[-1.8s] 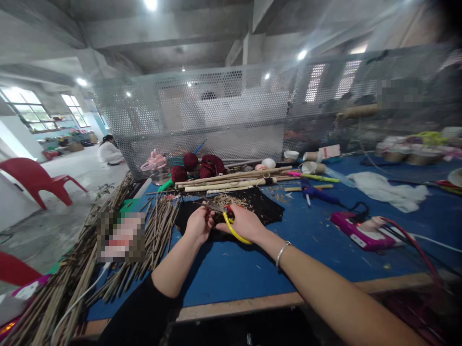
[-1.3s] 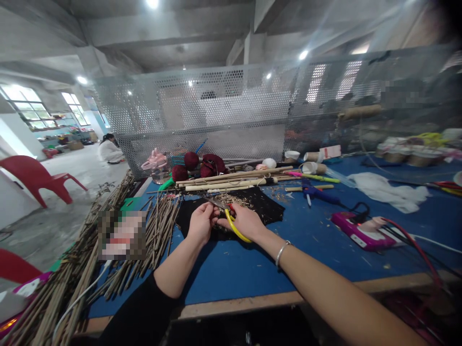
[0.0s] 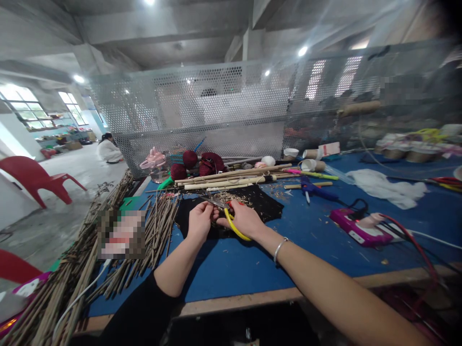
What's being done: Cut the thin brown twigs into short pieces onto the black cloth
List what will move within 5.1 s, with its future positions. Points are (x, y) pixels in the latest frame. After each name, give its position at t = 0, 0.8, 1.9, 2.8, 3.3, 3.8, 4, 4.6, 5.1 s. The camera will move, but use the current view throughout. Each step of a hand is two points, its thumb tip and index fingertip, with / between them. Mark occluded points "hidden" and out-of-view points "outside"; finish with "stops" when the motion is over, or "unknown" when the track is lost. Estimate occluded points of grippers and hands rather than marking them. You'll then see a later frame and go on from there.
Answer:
scissors with yellow and red handles: (228, 213) (232, 208) (236, 202) (255, 194) (264, 186) (255, 191) (269, 185) (258, 191) (265, 188)
thin brown twig: hidden hidden (172, 201) (233, 198) (207, 184) (230, 198) (217, 189) (224, 201) (209, 198)
left hand: (214, 202)/(216, 205) (215, 208)/(213, 211) (176, 195)/(176, 200) (209, 195)/(203, 195) (220, 201)/(222, 201) (227, 204)/(231, 208) (209, 191)/(211, 197) (224, 199)/(229, 202) (217, 198)/(221, 200)
right hand: (220, 221)/(230, 209) (223, 213)/(235, 209) (229, 204)/(239, 207) (240, 196)/(244, 198) (249, 187)/(251, 193) (240, 195)/(245, 201) (252, 184)/(255, 190) (248, 186)/(251, 196) (249, 186)/(251, 190)

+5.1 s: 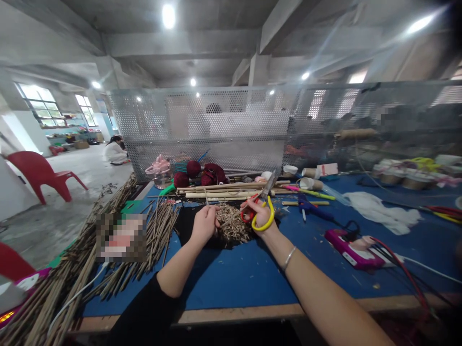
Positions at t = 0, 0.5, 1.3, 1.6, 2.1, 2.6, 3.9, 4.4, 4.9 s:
scissors with yellow and red handles: (262, 203) (256, 205) (265, 200) (265, 201) (262, 203) (259, 205) (232, 217) stops
thin brown twig: (209, 208) (209, 204) (205, 218) (192, 222) (200, 221) (184, 214) (224, 231) stops
thin brown twig: hidden (245, 226) hidden hidden hidden (184, 235) (181, 228) stops
left hand: (217, 209)/(220, 211) (217, 208)/(219, 207) (206, 221)/(208, 222) (183, 215)/(188, 220) (197, 222)/(196, 222) (185, 219)/(185, 214) (228, 221)/(229, 214) (227, 221)/(227, 214) (226, 221)/(225, 214)
right hand: (247, 200)/(249, 204) (242, 203)/(245, 209) (262, 192)/(253, 202) (259, 192)/(252, 204) (255, 194)/(249, 206) (252, 195)/(247, 208) (224, 224)/(230, 219) (223, 222)/(229, 224) (222, 226)/(230, 217)

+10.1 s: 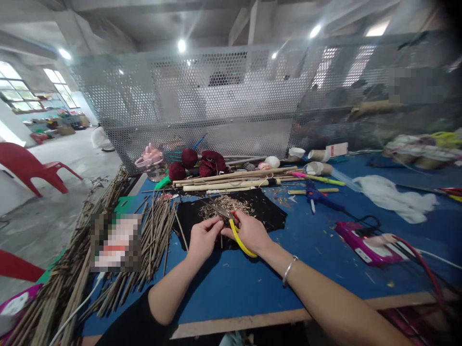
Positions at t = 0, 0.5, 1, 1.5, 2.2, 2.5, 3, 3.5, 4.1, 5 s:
thin brown twig: (221, 234) (220, 233) (220, 234) (221, 228) (223, 228) (220, 227) stops

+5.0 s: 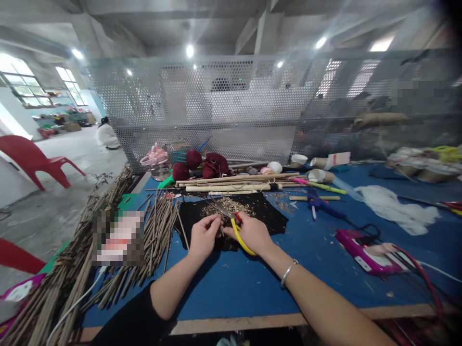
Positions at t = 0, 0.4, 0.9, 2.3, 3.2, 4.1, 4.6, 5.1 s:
left hand: (221, 219)/(223, 217) (222, 220)/(226, 224) (225, 222)/(228, 224) (226, 224)/(229, 228) (224, 221)/(226, 227) (224, 220)/(224, 220) (221, 217)/(222, 218) (224, 220)/(222, 223)

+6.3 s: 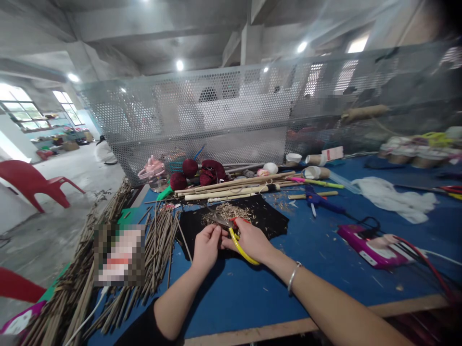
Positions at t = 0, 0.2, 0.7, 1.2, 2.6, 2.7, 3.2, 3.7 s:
left hand: (223, 227)/(225, 233) (223, 228)/(227, 235) (222, 226)/(220, 230) (218, 224)/(219, 226) (221, 226)/(220, 227) (220, 226)/(220, 228) (218, 225)/(215, 224) (215, 223)/(217, 224)

